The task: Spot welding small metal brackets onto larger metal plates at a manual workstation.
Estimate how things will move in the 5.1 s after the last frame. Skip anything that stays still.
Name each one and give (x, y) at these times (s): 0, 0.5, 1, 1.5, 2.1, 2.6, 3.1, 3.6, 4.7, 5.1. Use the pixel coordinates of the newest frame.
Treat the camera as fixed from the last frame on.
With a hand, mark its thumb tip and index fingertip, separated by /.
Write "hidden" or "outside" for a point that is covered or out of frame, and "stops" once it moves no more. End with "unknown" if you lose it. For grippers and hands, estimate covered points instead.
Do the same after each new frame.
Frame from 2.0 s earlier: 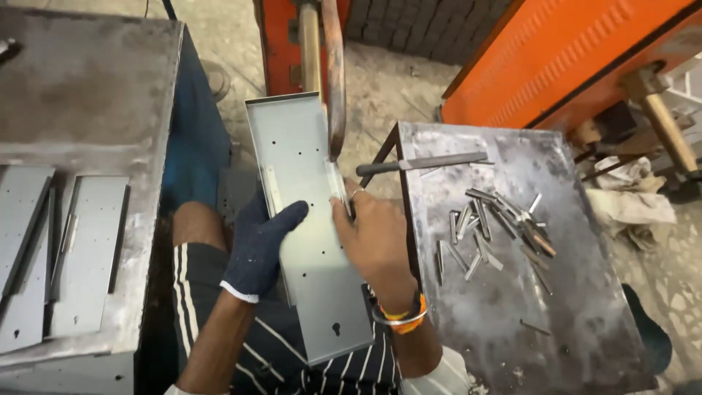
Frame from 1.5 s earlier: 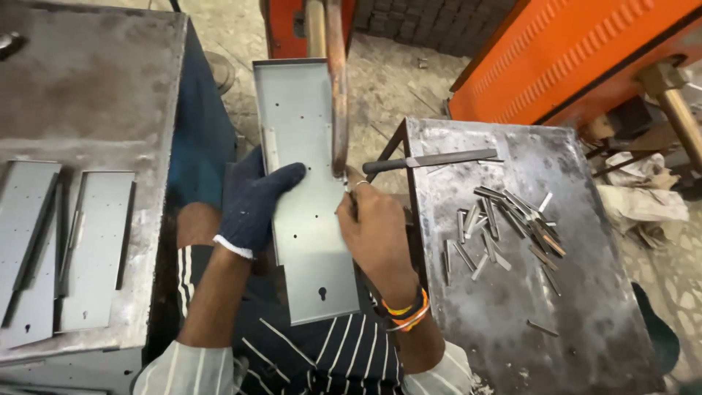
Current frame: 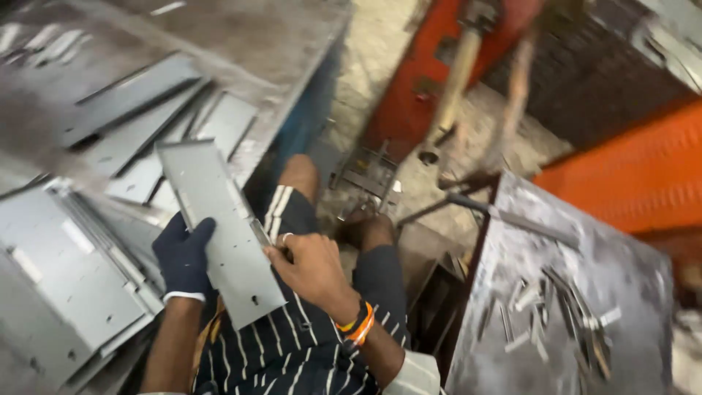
grey perforated metal plate: (219, 230) outside (7, 309) (4, 313) (4, 313) (4, 313) (4, 313) hidden hidden hidden
grey perforated metal plate: (219, 137) (219, 137) (219, 137) (219, 137) (233, 188) (212, 146) (284, 206) (324, 225) (358, 248) (368, 253)
flat metal gauge strip: (263, 235) (204, 275) (196, 283) (227, 266) (258, 258) (282, 240) (331, 213) (395, 236) (482, 311) (393, 255)
small metal bracket: (244, 211) (3, 277) hidden hidden hidden hidden hidden hidden hidden hidden
small metal bracket: hidden hidden hidden hidden hidden hidden hidden hidden (491, 317) (381, 243)
left hand: (210, 222)/(199, 207) outside (44, 287)/(17, 303) (191, 212)/(171, 194) (251, 201)/(246, 200) (205, 182)/(193, 139) (242, 198)/(277, 186) (319, 219)/(315, 191) (346, 227)/(349, 221) (359, 238)/(359, 231)
right hand: (265, 251)/(282, 258) (215, 282)/(222, 284) (209, 289)/(214, 292) (228, 279)/(222, 267) (256, 267)/(252, 260) (278, 250)/(276, 248) (318, 221)/(325, 223) (381, 236)/(384, 239) (482, 316)/(492, 323) (384, 256)/(395, 250)

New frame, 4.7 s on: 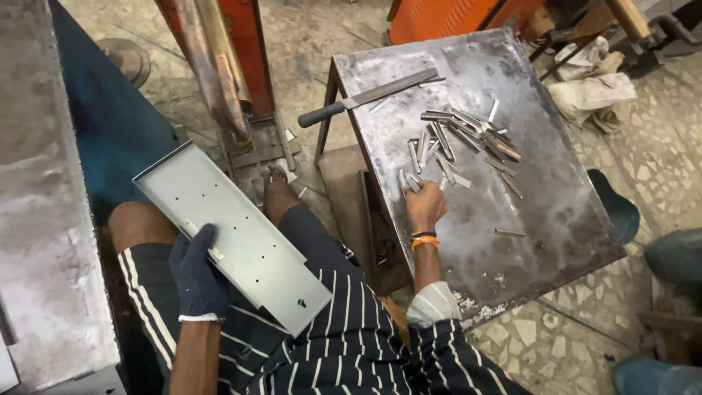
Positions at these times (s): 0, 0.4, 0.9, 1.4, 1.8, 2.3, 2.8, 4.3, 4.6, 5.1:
grey perforated metal plate: (233, 236) (239, 235) (235, 243) (229, 250) (219, 248) (212, 241) (226, 225) (207, 169) (214, 181) (78, 286)
flat metal gauge strip: (404, 183) (262, 218) (231, 221) (268, 222) (257, 213) (265, 211) (267, 179) (268, 176) (275, 185) (148, 252)
small metal bracket: (414, 182) (239, 218) (213, 228) (246, 211) (239, 207) (236, 193) (242, 165) (236, 130) (243, 146) (95, 246)
left hand: (204, 229)/(208, 218) (223, 228)/(225, 219) (232, 233)/(230, 223) (219, 239)/(218, 228) (208, 235)/(209, 219) (219, 231)/(207, 209) (216, 196)/(215, 178) (187, 140)/(184, 118) (200, 169)/(183, 138) (82, 279)/(35, 268)
right hand: (406, 187)/(418, 185) (254, 227)/(261, 213) (237, 224)/(236, 214) (254, 222)/(265, 200) (254, 219)/(259, 200) (252, 208)/(256, 185) (253, 174)/(256, 166) (261, 184)/(261, 142) (270, 193)/(274, 162) (151, 271)/(185, 262)

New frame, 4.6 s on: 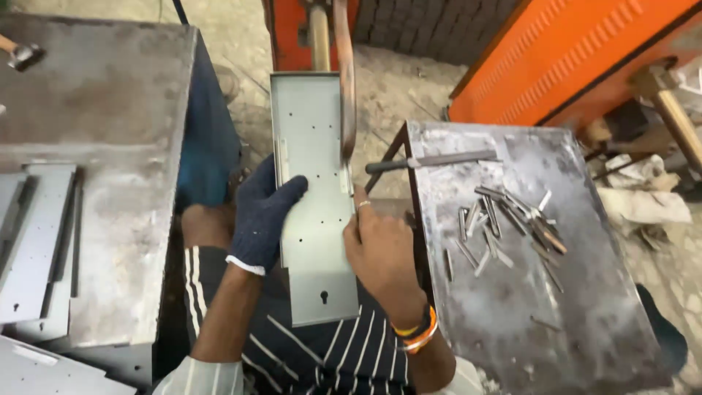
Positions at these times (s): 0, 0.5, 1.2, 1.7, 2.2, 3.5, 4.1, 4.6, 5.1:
grey perforated metal plate: (314, 197) (174, 254) outside outside outside outside outside hidden hidden
grey perforated metal plate: (35, 241) (35, 241) (35, 241) (41, 241) (82, 237) (76, 182) (152, 234) (285, 249) (300, 257)
flat metal gauge strip: (355, 214) (232, 242) (144, 344) (160, 314) (160, 321) (157, 321) (242, 241) (406, 256) (447, 262)
small metal bracket: (344, 176) (196, 224) outside outside outside hidden hidden hidden hidden
left hand: (303, 185)/(294, 157) (173, 250)/(142, 229) outside (82, 280)/(49, 264) (121, 254)/(115, 251) (74, 215)/(63, 214) (140, 223)/(162, 206) (275, 238)/(286, 232) (288, 237)/(297, 234)
right hand: (350, 219)/(359, 194) (231, 258)/(256, 259) (135, 343)/(138, 344) (166, 317)/(165, 319) (169, 322)/(165, 323) (166, 324)/(163, 325) (244, 252)/(242, 244) (388, 255)/(396, 261) (442, 263)/(456, 263)

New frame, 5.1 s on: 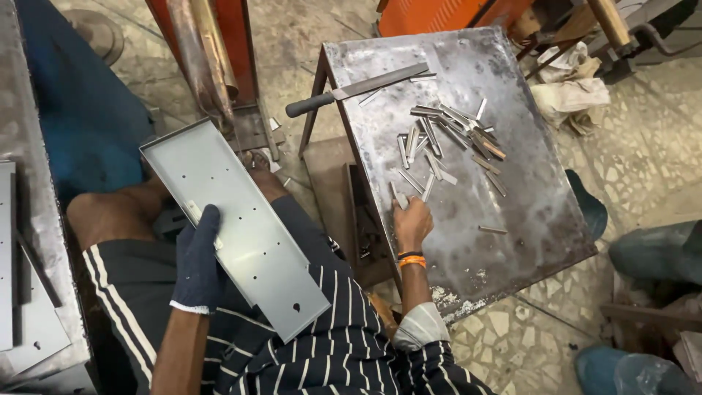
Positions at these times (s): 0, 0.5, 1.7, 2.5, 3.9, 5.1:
grey perforated metal plate: (236, 228) (228, 228) (221, 240) (215, 226) (188, 170) (83, 272)
flat metal gauge strip: (399, 199) (265, 230) (265, 210) (266, 182) (257, 168) (159, 214)
small metal bracket: (393, 192) (232, 216) (239, 196) (233, 167) (211, 112) (124, 208)
left hand: (211, 211)/(224, 205) (235, 227)/(244, 220) (229, 233)/(230, 220) (219, 212)/(214, 184) (184, 144)/(182, 120) (98, 252)/(63, 227)
right hand: (394, 201)/(409, 198) (253, 236)/(264, 222) (262, 216)/(268, 186) (261, 188)/(263, 159) (251, 175)/(249, 147) (158, 226)/(192, 223)

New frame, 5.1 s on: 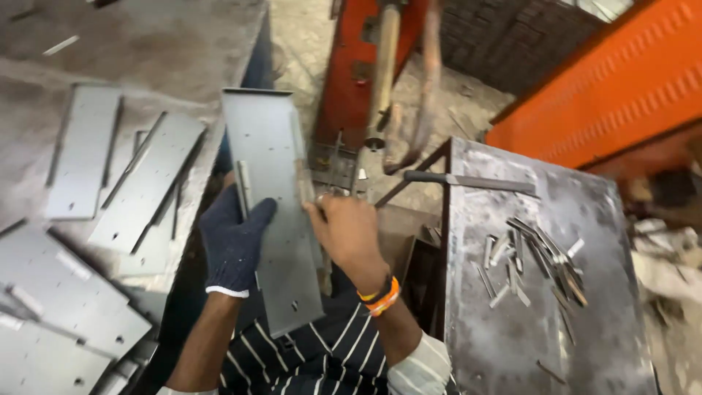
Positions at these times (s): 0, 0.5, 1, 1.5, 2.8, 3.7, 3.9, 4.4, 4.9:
grey perforated metal plate: (272, 211) (64, 320) outside outside hidden hidden hidden hidden hidden
grey perforated metal plate: (148, 182) (148, 182) (148, 182) (157, 168) (234, 215) (326, 243) (344, 241) stops
flat metal gauge strip: (308, 195) (178, 252) (180, 265) (197, 253) (370, 227) (454, 265) (390, 243) (368, 227) (389, 235)
small metal bracket: (301, 181) (85, 281) outside outside hidden hidden hidden hidden hidden
small metal bracket: (485, 281) (485, 281) (485, 281) (485, 281) (485, 281) (469, 268) (388, 228) (368, 224) (389, 213)
left hand: (271, 203)/(257, 175) (44, 313)/(14, 328) outside (161, 219)/(118, 197) (223, 205)/(221, 191) (320, 216)/(324, 215) (339, 227)/(343, 223) (342, 236)/(345, 232) (342, 235)/(346, 233)
right hand: (305, 204)/(323, 213) (190, 257)/(189, 258) (191, 270)/(189, 270) (205, 258)/(198, 252) (372, 236)/(371, 224) (442, 259)/(446, 264) (381, 241)/(399, 239) (368, 231)/(372, 228) (386, 232)/(410, 213)

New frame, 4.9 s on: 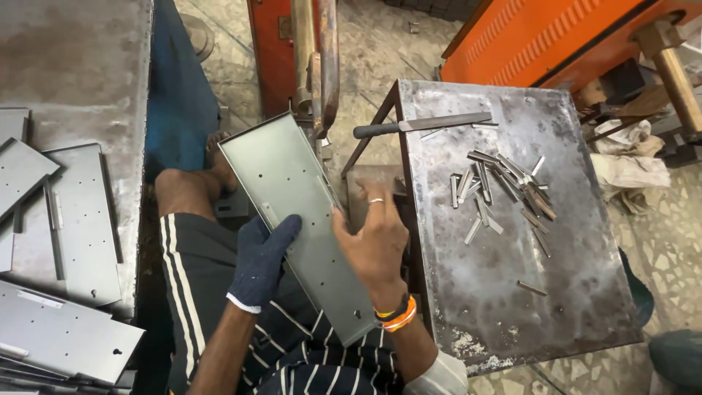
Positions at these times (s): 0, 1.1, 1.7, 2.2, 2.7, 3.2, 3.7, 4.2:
grey perforated metal plate: (298, 226) (297, 205) (306, 212) (289, 159) (287, 156) (290, 167) (146, 253) outside
flat metal gauge strip: (341, 211) (339, 180) (344, 181) (336, 169) (334, 168) (340, 190) (199, 226) (132, 331)
small metal bracket: (327, 191) (325, 154) (328, 157) (316, 125) (312, 118) (311, 144) (119, 228) outside
left hand: (294, 222)/(300, 217) (294, 183)/(293, 168) (296, 176)/(297, 162) (277, 148)/(266, 112) (277, 143)/(265, 105) (274, 158)/(269, 130) (134, 243)/(102, 229) outside
right hand: (338, 208)/(359, 181) (332, 181)/(335, 156) (337, 179)/(343, 164) (326, 170)/(333, 128) (329, 169)/(330, 132) (328, 185)/(337, 153) (199, 240)/(220, 239) (138, 333)/(143, 330)

